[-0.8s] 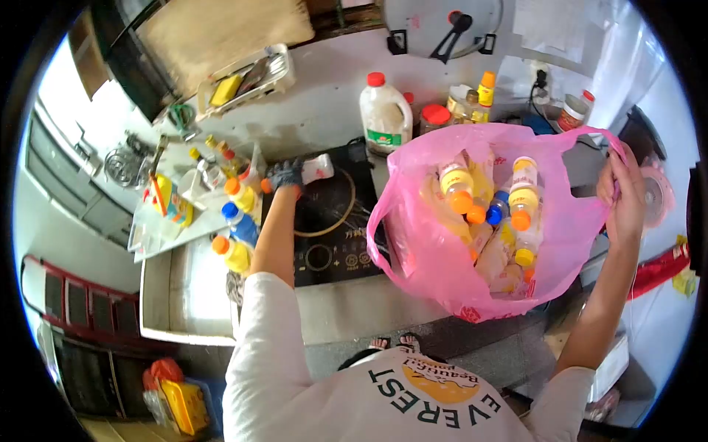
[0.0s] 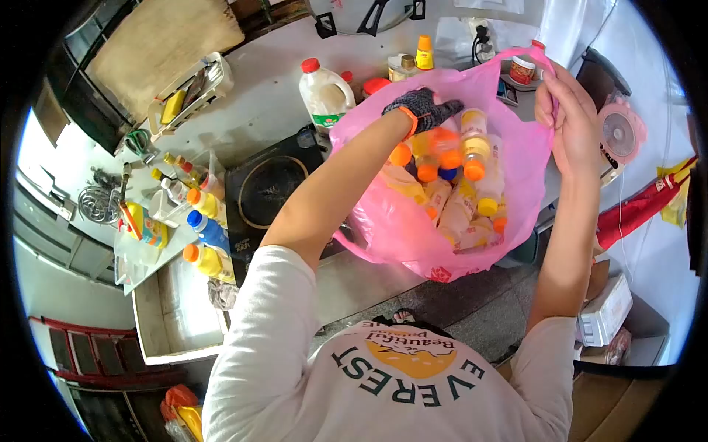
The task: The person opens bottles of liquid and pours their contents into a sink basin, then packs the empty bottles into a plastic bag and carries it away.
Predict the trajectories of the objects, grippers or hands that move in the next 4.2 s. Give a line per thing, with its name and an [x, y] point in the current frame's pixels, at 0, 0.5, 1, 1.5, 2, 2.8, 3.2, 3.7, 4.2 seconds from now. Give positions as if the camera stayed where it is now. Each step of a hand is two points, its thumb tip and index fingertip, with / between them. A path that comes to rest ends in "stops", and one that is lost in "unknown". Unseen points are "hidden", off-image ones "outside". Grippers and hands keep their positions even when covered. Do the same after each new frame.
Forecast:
pink plastic bag: [442, 177] [446, 166] [438, 177] [444, 176] [446, 168] [441, 176] [444, 173] [444, 174] [424, 144]
yellow-label bottle with orange cap: [208, 262] [217, 272] [192, 242] [459, 198] [455, 216] [455, 216] [455, 216] hidden hidden
yellow-label bottle with orange cap: [208, 206] [208, 206] [208, 206] [208, 206] [203, 199] [190, 145] [449, 112] [439, 136] [439, 136]
blue-label bottle with blue cap: [211, 233] [211, 233] [211, 233] [211, 233] [216, 244] [188, 199] [464, 188] [431, 214] [431, 214]
left hand: [456, 122]/[452, 103] [204, 235]/[177, 225] [154, 209]/[148, 198] [432, 234]/[430, 205] [213, 202]/[183, 188] [150, 149]/[146, 128] [420, 137]/[405, 115] [372, 274]/[380, 234] outside
right hand: [552, 74]/[536, 66] [558, 83]/[549, 90] [539, 83]/[523, 77] [559, 64]/[543, 65] [559, 61]/[545, 60] [553, 70]/[534, 64] [559, 69]/[540, 67] [570, 54]/[557, 56] outside

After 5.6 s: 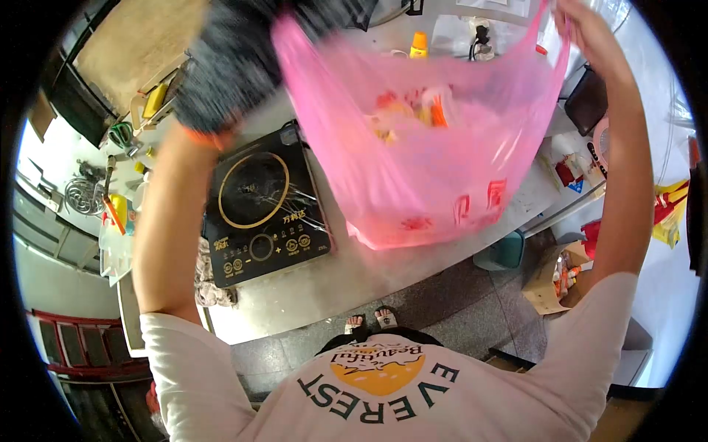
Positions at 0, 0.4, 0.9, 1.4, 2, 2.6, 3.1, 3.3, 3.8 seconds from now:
pink plastic bag: [426, 149] [449, 170] hidden hidden [422, 157] [422, 157] [422, 157] [422, 157] hidden
left hand: [332, 35]/[321, 19] [358, 117]/[353, 96] unknown
right hand: [556, 2]/[549, 11] [578, 161]/[570, 148] unknown

